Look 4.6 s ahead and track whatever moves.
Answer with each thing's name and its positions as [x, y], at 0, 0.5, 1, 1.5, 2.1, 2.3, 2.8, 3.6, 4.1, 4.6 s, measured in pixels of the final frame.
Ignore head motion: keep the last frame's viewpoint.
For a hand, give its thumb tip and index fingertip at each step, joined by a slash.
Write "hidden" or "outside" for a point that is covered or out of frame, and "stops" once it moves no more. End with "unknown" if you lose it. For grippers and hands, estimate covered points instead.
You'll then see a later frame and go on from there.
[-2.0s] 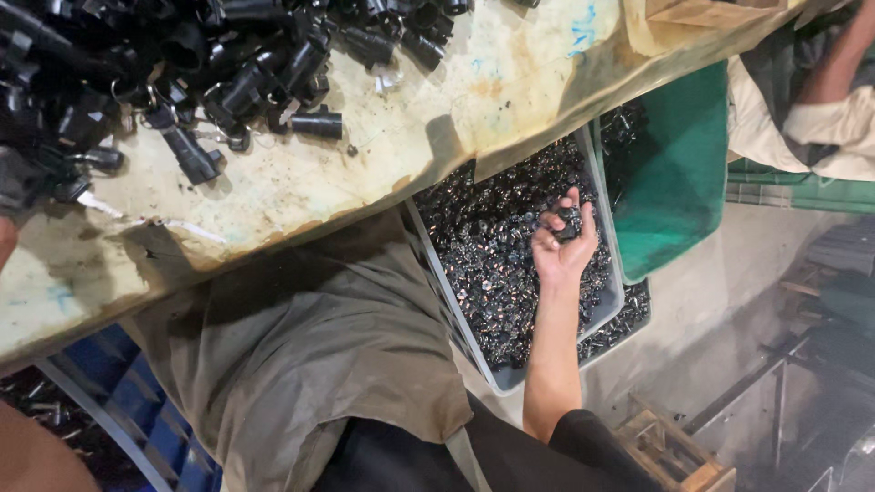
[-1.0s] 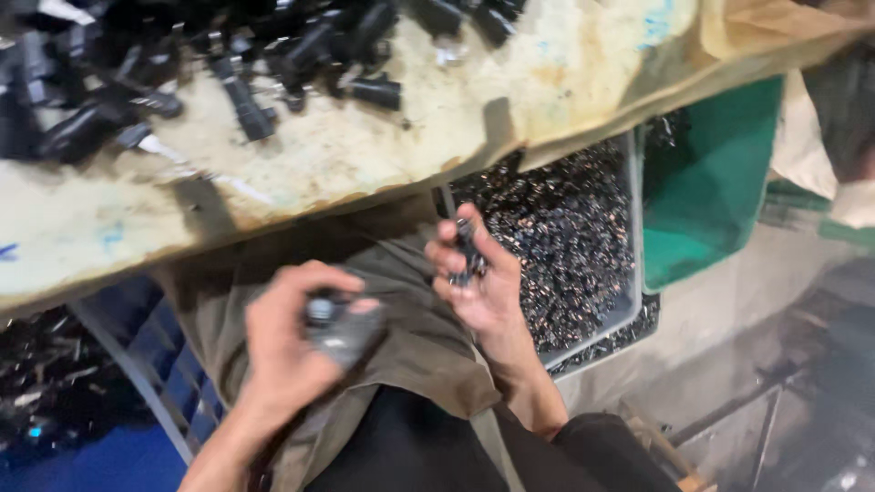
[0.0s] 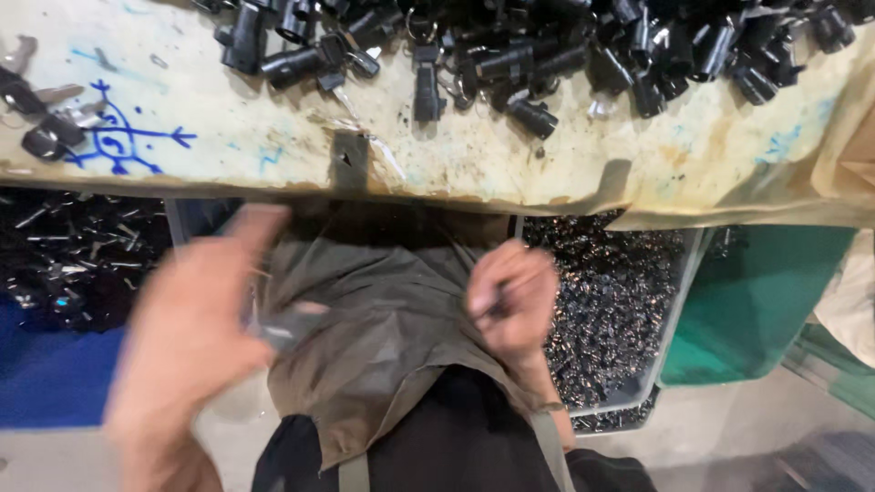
black lock barrel with keys: [294, 66] [301, 94] [398, 278] [442, 316] hidden hidden hidden hidden hidden hidden
black lock barrel with keys: [246, 38] [246, 38] [246, 38] [246, 38] [246, 38] [255, 31] [325, 269] hidden hidden hidden
handful of small black switch inserts: [495, 301] [498, 286] [494, 301] [496, 282] [498, 262] [499, 273] [492, 294] [496, 278] [498, 267] [481, 276]
left hand: [308, 321]/[277, 221] [295, 73]/[309, 31] [440, 290]/[421, 250] [429, 339]/[485, 233] [186, 260]/[102, 214] [254, 84]/[221, 31] [397, 268]/[368, 237] [420, 351]/[487, 240] [238, 296]/[193, 200] [115, 5]/outside
right hand: [500, 273]/[486, 276] [525, 263]/[487, 249] [516, 297]/[506, 278] [449, 313]/[460, 301] [527, 235]/[490, 205] [532, 249]/[479, 241] [520, 297]/[514, 281] [441, 321]/[448, 312] [505, 248]/[498, 218] [493, 264]/[486, 252]

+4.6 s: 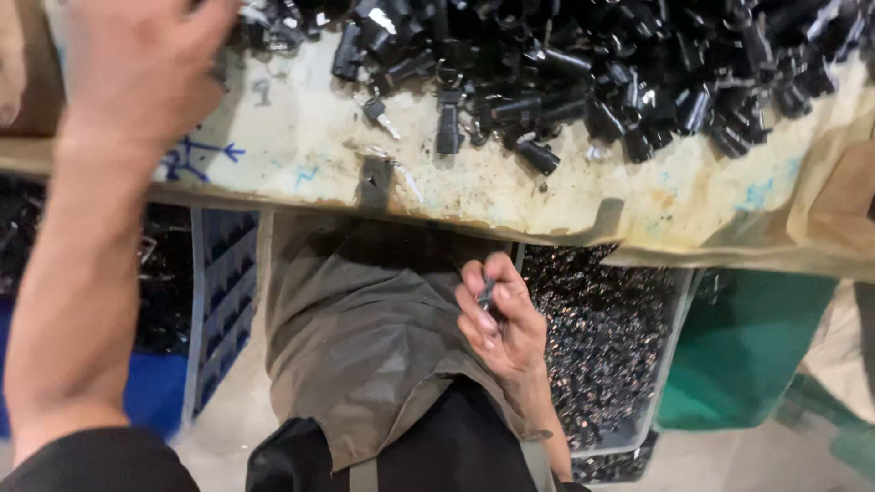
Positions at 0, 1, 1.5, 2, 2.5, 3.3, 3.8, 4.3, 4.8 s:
black lock barrel with keys: hidden [442, 308] [460, 313] [462, 304] [454, 326] hidden hidden hidden hidden
handful of small black switch inserts: [488, 297] [484, 307] [476, 304] [473, 287] [464, 326] hidden hidden hidden hidden
handful of small black switch inserts: hidden hidden hidden hidden hidden hidden hidden [584, 313] [518, 308]
left hand: [198, 46]/outside [448, 330]/[458, 276] [446, 320]/[462, 281] [442, 315]/[452, 295] [456, 354]/[490, 265] [375, 373]/[438, 273] unknown
right hand: [500, 286]/[493, 274] [490, 310]/[487, 290] [464, 317]/[483, 296] [490, 291]/[492, 284] [463, 327]/[476, 315] [445, 336]/[437, 332] [609, 243]/[616, 236] [567, 301]/[579, 288] [536, 297]/[521, 266]

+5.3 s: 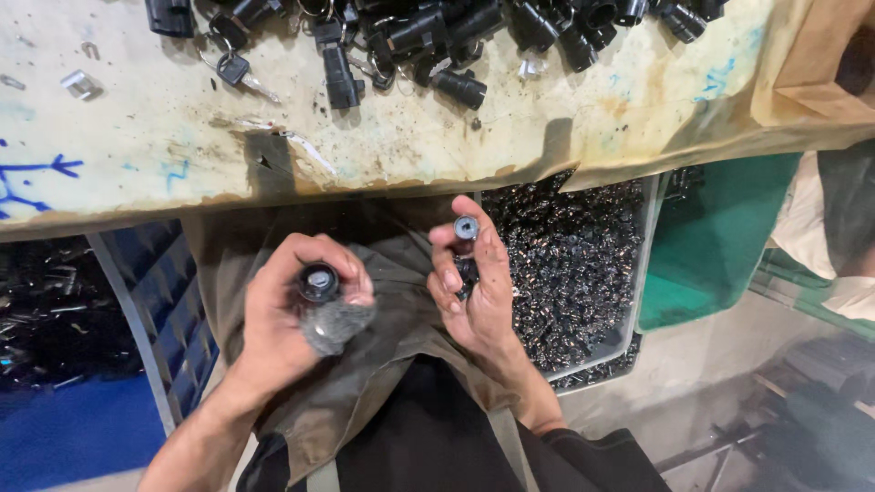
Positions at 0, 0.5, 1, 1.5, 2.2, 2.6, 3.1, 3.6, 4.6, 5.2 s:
black lock barrel with keys: [319, 283] [399, 308] [392, 340] hidden hidden hidden hidden hidden hidden hidden
black lock barrel with keys: [339, 77] [339, 77] [339, 77] [339, 77] [339, 77] [271, 53] [396, 304] hidden hidden hidden
black lock barrel with keys: [170, 16] [170, 16] [170, 16] [170, 16] [170, 16] [170, 16] [170, 16] [170, 16] [179, 103] [377, 303]
handful of small black switch inserts: [465, 246] [420, 311] [415, 343] [429, 302] [448, 245] [474, 258] [412, 302] [447, 258] [476, 218] [417, 300]
left hand: [377, 302]/[356, 267] [409, 330]/[422, 235] [397, 356]/[411, 249] [394, 356]/[431, 234] [207, 201]/[232, 128] [319, 141]/[316, 67] [407, 325]/[411, 215] [222, 340]/[180, 237] [242, 96]/[219, 54] [404, 318]/[396, 221]
right hand: [492, 231]/[463, 204] [407, 314]/[418, 299] [395, 332]/[407, 324] [414, 322]/[415, 307] [478, 223]/[436, 218] [499, 245]/[469, 235] [411, 303]/[422, 295] [432, 266]/[427, 231] [496, 225]/[476, 201] [417, 309]/[435, 293]

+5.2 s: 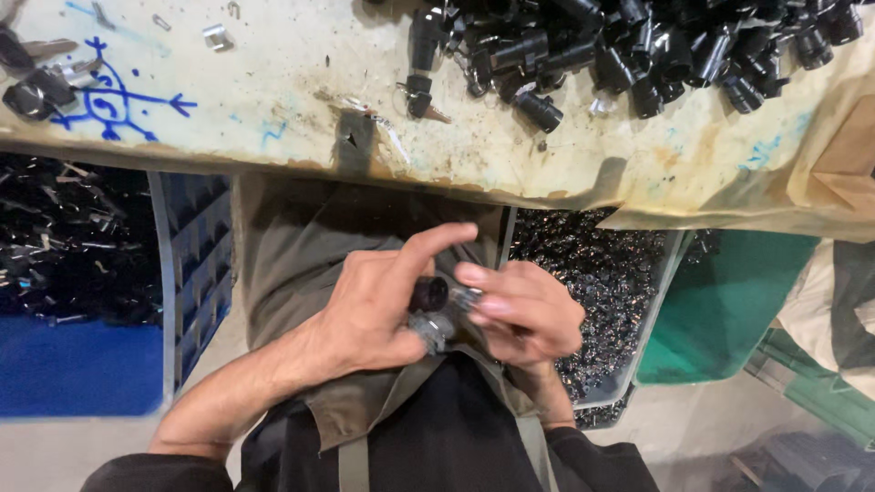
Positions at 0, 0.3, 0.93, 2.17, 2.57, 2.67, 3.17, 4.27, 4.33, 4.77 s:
black lock barrel with keys: [429, 292] [437, 313] hidden hidden hidden hidden hidden hidden hidden hidden
black lock barrel with keys: [424, 38] [424, 38] [424, 38] [381, 298] hidden hidden hidden hidden hidden hidden
black lock barrel with keys: hidden hidden hidden hidden hidden hidden hidden [458, 284] [454, 284] [429, 265]
handful of small black switch inserts: [468, 297] [476, 275] [491, 240] hidden hidden hidden hidden hidden hidden hidden
handful of small black switch inserts: hidden hidden hidden hidden hidden hidden [556, 262] [491, 282] stops
left hand: [446, 314]/[464, 220] [419, 336]/[480, 223] [420, 84]/[371, 21] [355, 330]/[391, 226] [316, 218]/[271, 111] [391, 186]/[361, 63] [497, 62]/[550, 4] [481, 292]/[472, 269] [480, 290]/[468, 268] [447, 286]/[456, 233]
right hand: [465, 305]/[487, 293] [445, 314]/[441, 296] [524, 234]/[480, 220] [442, 311]/[434, 296] [585, 206]/[609, 194] [548, 197]/[586, 180] [551, 242]/[569, 231] [512, 265]/[498, 246] [505, 269]/[493, 248] [498, 291]/[507, 274]

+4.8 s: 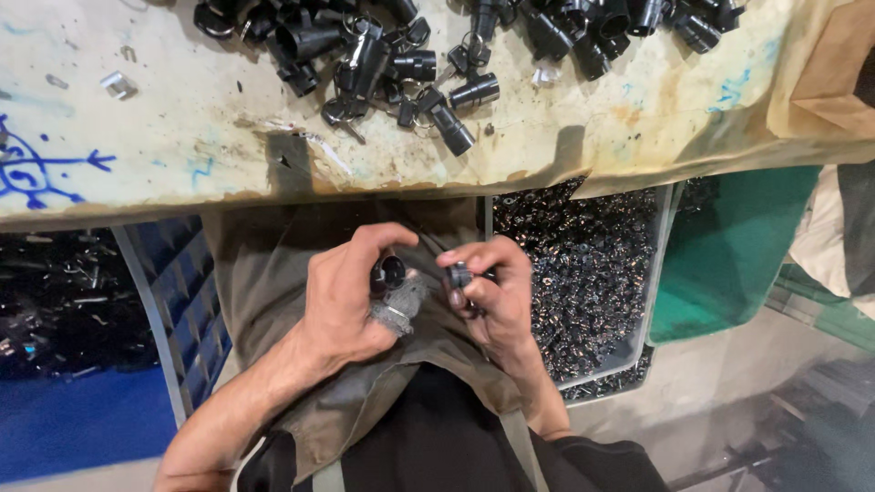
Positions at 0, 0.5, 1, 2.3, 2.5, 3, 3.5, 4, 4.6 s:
black lock barrel with keys: [390, 271] [418, 305] hidden hidden hidden hidden hidden hidden hidden
black lock barrel with keys: [453, 130] [453, 130] [453, 130] [412, 290] [413, 300] [417, 318] [387, 314] hidden hidden
handful of small black switch inserts: [462, 280] [438, 306] hidden [429, 291] hidden hidden hidden [447, 268] [457, 259]
left hand: [413, 288]/[409, 234] [427, 328]/[447, 234] [399, 353]/[444, 237] [424, 301]/[424, 213] [420, 324]/[450, 217] [402, 343]/[454, 223] [375, 326]/[404, 210] [305, 75]/outside [319, 219]/[310, 192]
right hand: [468, 284]/[477, 264] [423, 306]/[435, 293] [413, 321]/[411, 316] [430, 309]/[448, 287] [413, 310]/[426, 291] [419, 303]/[429, 300] [402, 313]/[401, 296] [459, 236]/[427, 239] [477, 247]/[459, 222]

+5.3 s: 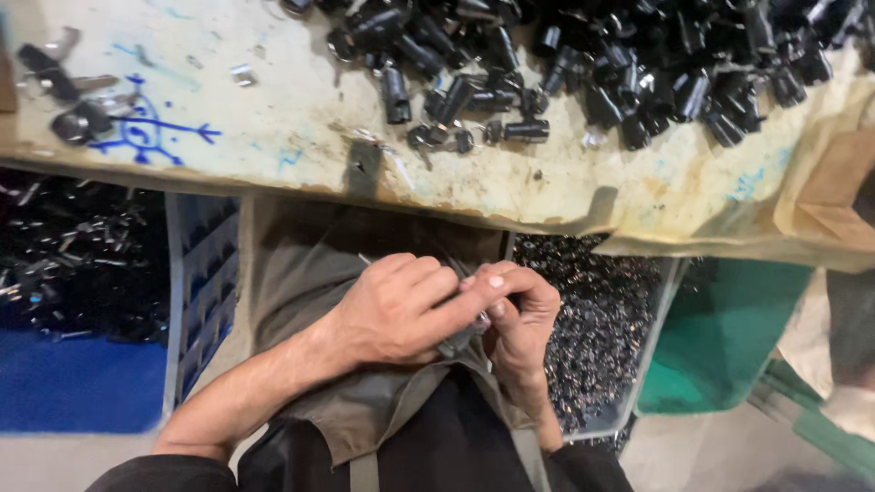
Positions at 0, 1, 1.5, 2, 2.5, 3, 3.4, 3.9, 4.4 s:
black lock barrel with keys: [458, 298] [433, 305] [437, 305] hidden hidden hidden hidden hidden hidden
black lock barrel with keys: [395, 94] [395, 94] [395, 94] [395, 94] [412, 76] [386, 262] [439, 315] [439, 347] [441, 336]
handful of small black switch inserts: [487, 312] [473, 318] [478, 302] [482, 289] [486, 276] [489, 283] [452, 319] hidden hidden
left hand: [456, 325]/[492, 278] [443, 331]/[446, 216] [443, 337]/[454, 215] [359, 335]/[394, 239] [391, 104]/[421, 77] [406, 289]/[417, 268] [427, 365]/[470, 248] [409, 382]/[488, 265] [413, 372]/[496, 257]
right hand: [492, 300]/[487, 288] [476, 344]/[489, 312] [447, 325]/[456, 306] [453, 303]/[453, 298] [512, 272]/[487, 233] [518, 280]/[506, 269] [446, 328]/[458, 315] [449, 340]/[452, 331] [445, 335]/[458, 326]

